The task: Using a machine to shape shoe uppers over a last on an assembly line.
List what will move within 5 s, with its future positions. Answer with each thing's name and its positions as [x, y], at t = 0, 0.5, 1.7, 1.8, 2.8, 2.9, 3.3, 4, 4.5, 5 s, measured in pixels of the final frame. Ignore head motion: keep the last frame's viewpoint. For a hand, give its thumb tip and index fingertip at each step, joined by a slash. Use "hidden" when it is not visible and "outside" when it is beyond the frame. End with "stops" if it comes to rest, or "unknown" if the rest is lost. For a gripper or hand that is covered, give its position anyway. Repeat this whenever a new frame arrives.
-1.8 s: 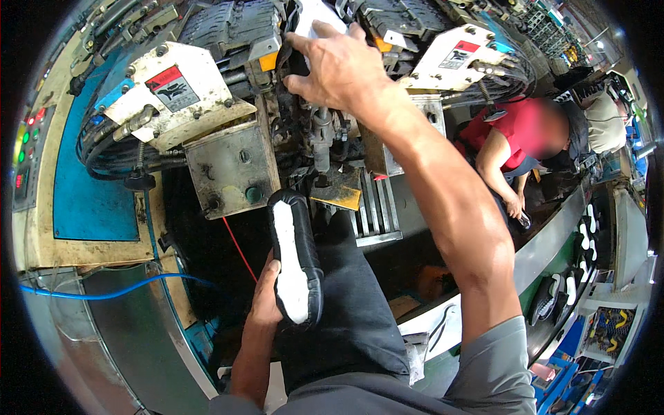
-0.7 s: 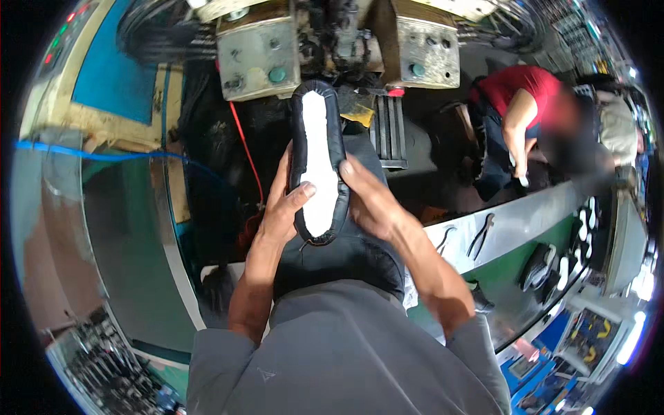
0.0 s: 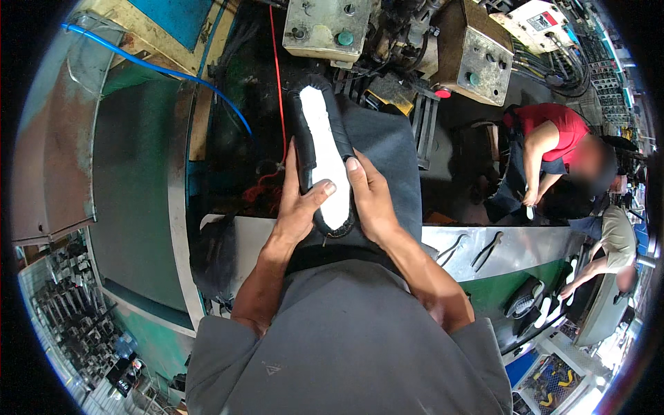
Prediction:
black shoe on last with white insole: [325, 158] [206, 150] hidden hidden [163, 91] [163, 91] [163, 91] [163, 91] hidden hidden
black shoe on last with white insole: hidden hidden [435, 308] [435, 308] [416, 204] [407, 209] [408, 215] [410, 219] [411, 223] [407, 218]
left hand: [329, 185]/[303, 139] [208, 156]/[192, 148] [391, 151]/[392, 143] [396, 156]/[397, 147] [422, 189]/[415, 159] [417, 179]/[414, 148] [421, 157]/[424, 144] [427, 168]/[437, 156] [429, 178]/[438, 167] [422, 164]/[429, 156]
right hand: [346, 165]/[343, 150] [366, 195]/[363, 177] [461, 312]/[450, 317] [462, 315]/[453, 318] [425, 203]/[436, 185] [415, 205]/[427, 187] [426, 189]/[434, 174] [407, 192]/[435, 166] [447, 192]/[429, 168] [403, 218]/[431, 191]

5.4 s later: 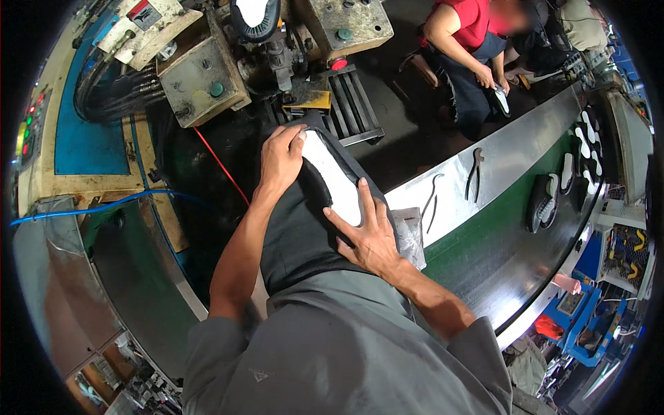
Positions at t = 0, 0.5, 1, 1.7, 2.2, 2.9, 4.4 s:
black shoe on last with white insole: [254, 16] [254, 16] [254, 16] [185, 94] [168, 152] [219, 109] [227, 131]
black shoe on last with white insole: [332, 178] [321, 179] [355, 143] outside outside outside hidden
left hand: [306, 136]/[302, 125] [288, 142]/[283, 126] [237, 68]/[244, 62] [166, 131]/[178, 96] [146, 183]/[191, 142] [192, 132]/[210, 110] [229, 166]/[204, 125]
right hand: [342, 241]/[326, 211] [345, 238]/[324, 215] [358, 214]/[351, 180] [259, 23]/outside [247, 36]/[238, 4] [231, 3]/outside [279, 138]/[264, 135]

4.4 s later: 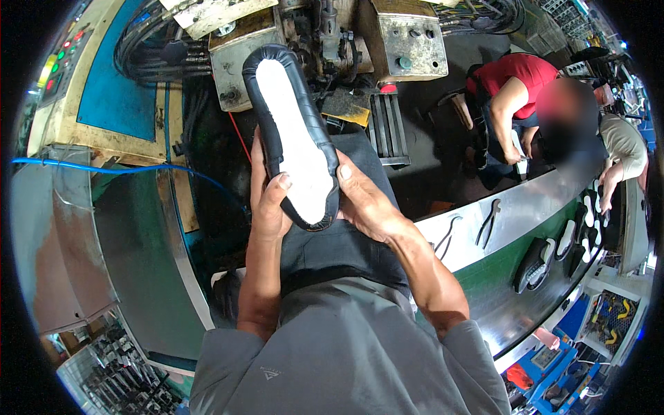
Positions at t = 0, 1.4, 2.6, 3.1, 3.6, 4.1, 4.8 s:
black shoe on last with white insole: [293, 140] hidden hidden hidden [137, 193] stops
black shoe on last with white insole: [529, 267] [529, 267] [516, 276] [484, 296] [412, 190] [368, 228] [382, 228]
left hand: [289, 177]/[265, 124] [162, 200]/[157, 192] [251, 142]/[250, 138] [381, 190]/[390, 182] [400, 187]/[399, 173] [347, 173]/[348, 161] [362, 171]/[364, 167]
right hand: [345, 163]/[321, 151] [409, 216]/[409, 207] [487, 289]/[493, 295] [475, 295]/[481, 306] [428, 196]/[420, 198] [377, 201]/[389, 177] [384, 189]/[393, 170]

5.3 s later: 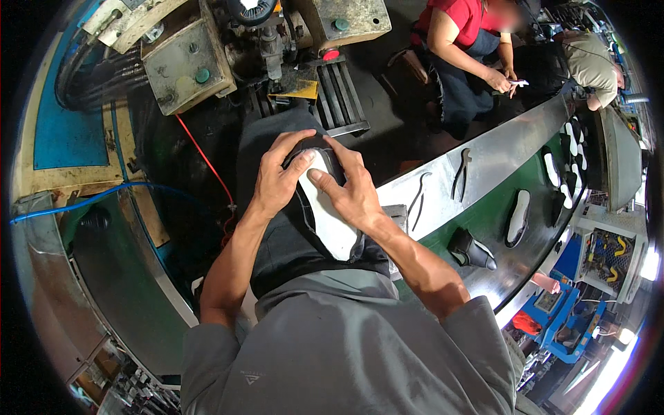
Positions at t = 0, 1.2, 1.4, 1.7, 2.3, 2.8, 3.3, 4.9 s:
black shoe on last with white insole: [251, 8] [251, 8] [251, 8] [251, 8] [251, 8] [251, 8] [251, 8] [225, 126]
black shoe on last with white insole: [331, 199] [344, 192] [343, 196] [343, 200] [345, 186] [322, 158] outside outside
left hand: [312, 154]/[313, 133] [316, 144]/[324, 124] [312, 154]/[321, 139] [328, 164]/[320, 142] [332, 203]/[323, 168] [301, 127]/[303, 127] [219, 8]/[222, 13] [198, 137]/[218, 122]
right hand: [311, 177]/[327, 139] [328, 171]/[341, 129] [329, 169]/[339, 131] [327, 177]/[336, 135] [346, 240]/[335, 196] [342, 236]/[328, 204] [370, 187]/[372, 145] outside

